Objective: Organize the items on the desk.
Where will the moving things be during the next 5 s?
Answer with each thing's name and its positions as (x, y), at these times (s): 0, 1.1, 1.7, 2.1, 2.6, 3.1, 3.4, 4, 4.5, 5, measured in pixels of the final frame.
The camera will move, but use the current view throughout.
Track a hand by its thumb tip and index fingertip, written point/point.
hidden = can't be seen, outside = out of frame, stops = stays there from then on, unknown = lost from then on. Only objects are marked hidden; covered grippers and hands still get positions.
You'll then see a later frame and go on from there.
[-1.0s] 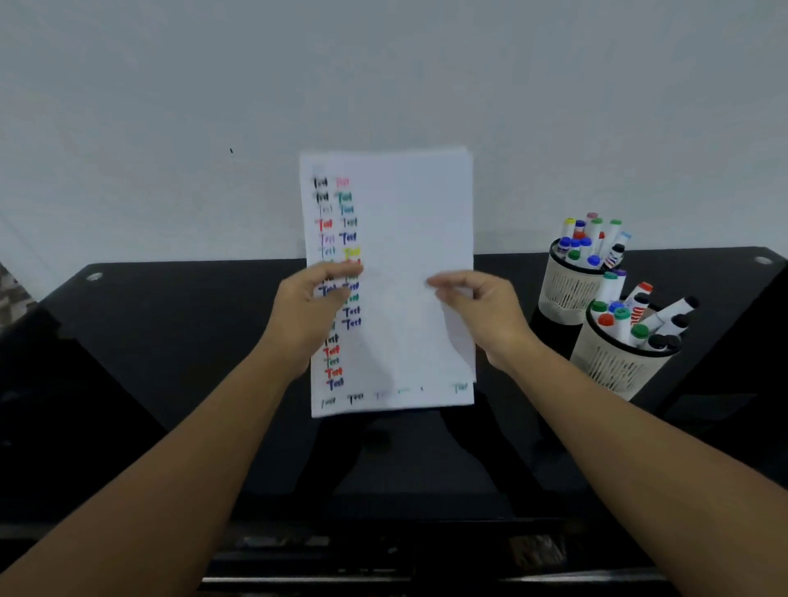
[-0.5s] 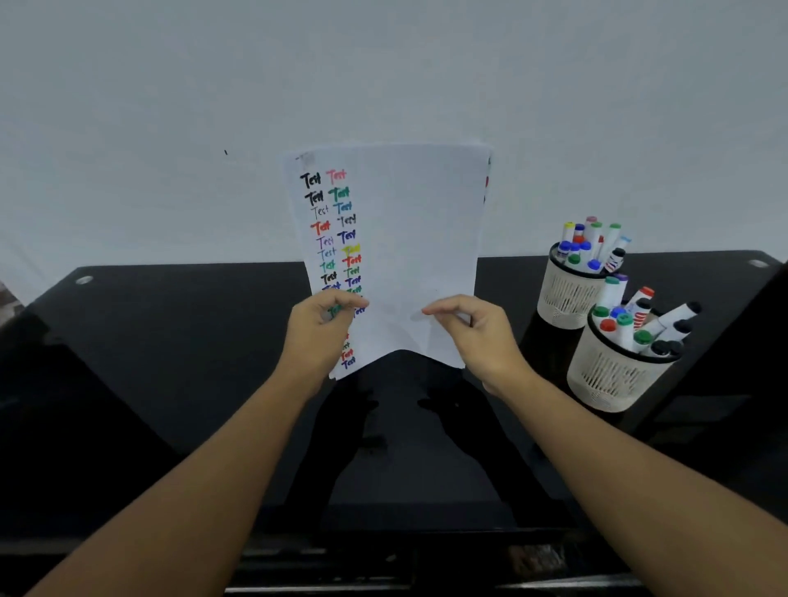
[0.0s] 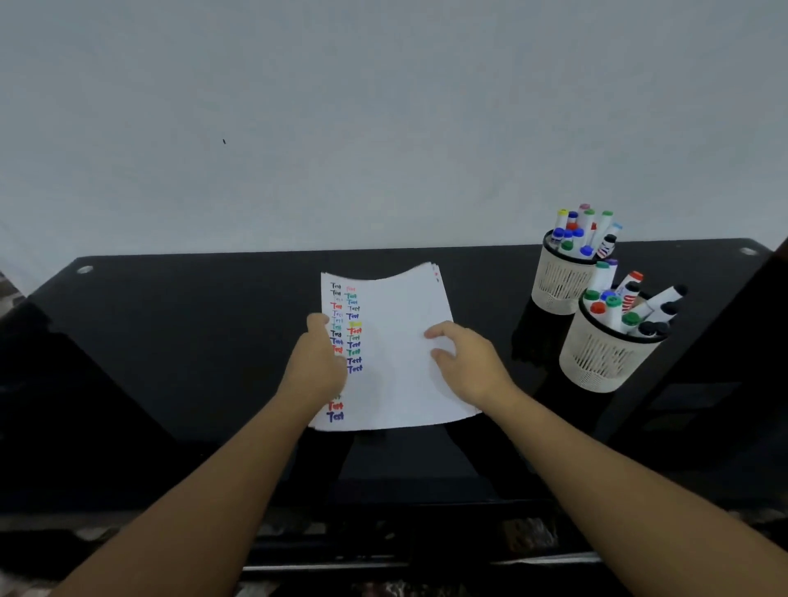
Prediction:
white pen holder with green, black and red markers: (609, 345) (609, 345) (607, 345) (478, 308) (362, 276) (348, 276) stops
left hand: (339, 355)/(326, 321) (361, 381)/(337, 345) (366, 381)/(342, 346) (370, 389)/(344, 345) (361, 391)/(339, 344) (357, 388)/(335, 342) (356, 390)/(333, 345) (368, 384)/(346, 334) (378, 389)/(362, 341) (378, 390)/(363, 343)
right hand: (437, 348)/(427, 335) (550, 386)/(591, 379) (566, 361)/(631, 335) (450, 334)/(501, 298) (348, 302)/(383, 268) (338, 303)/(370, 268) (391, 318)/(415, 283) (418, 365)/(429, 329) (458, 339)/(480, 310) (536, 291)/(608, 276)

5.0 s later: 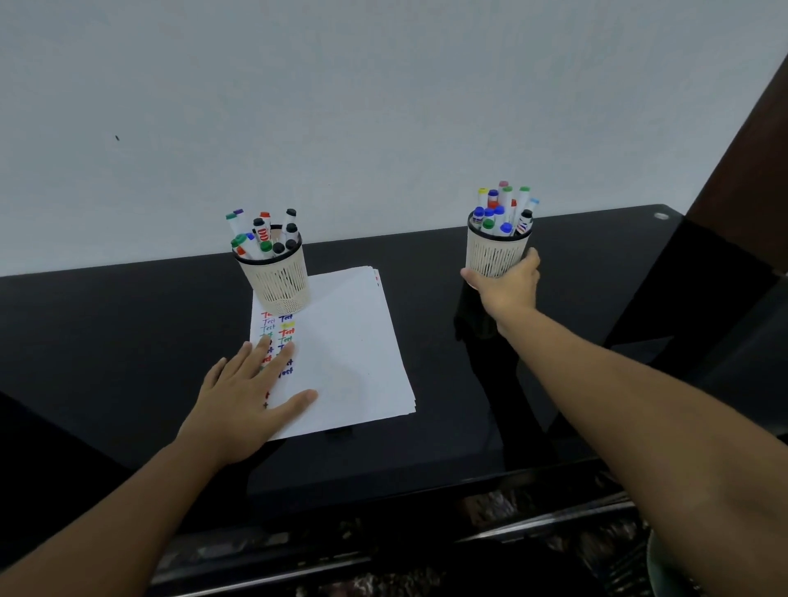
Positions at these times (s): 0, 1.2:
white pen holder with blue and yellow markers: (495, 251) (359, 262)
right hand: (465, 271)/(531, 249) (343, 281)/(380, 250)

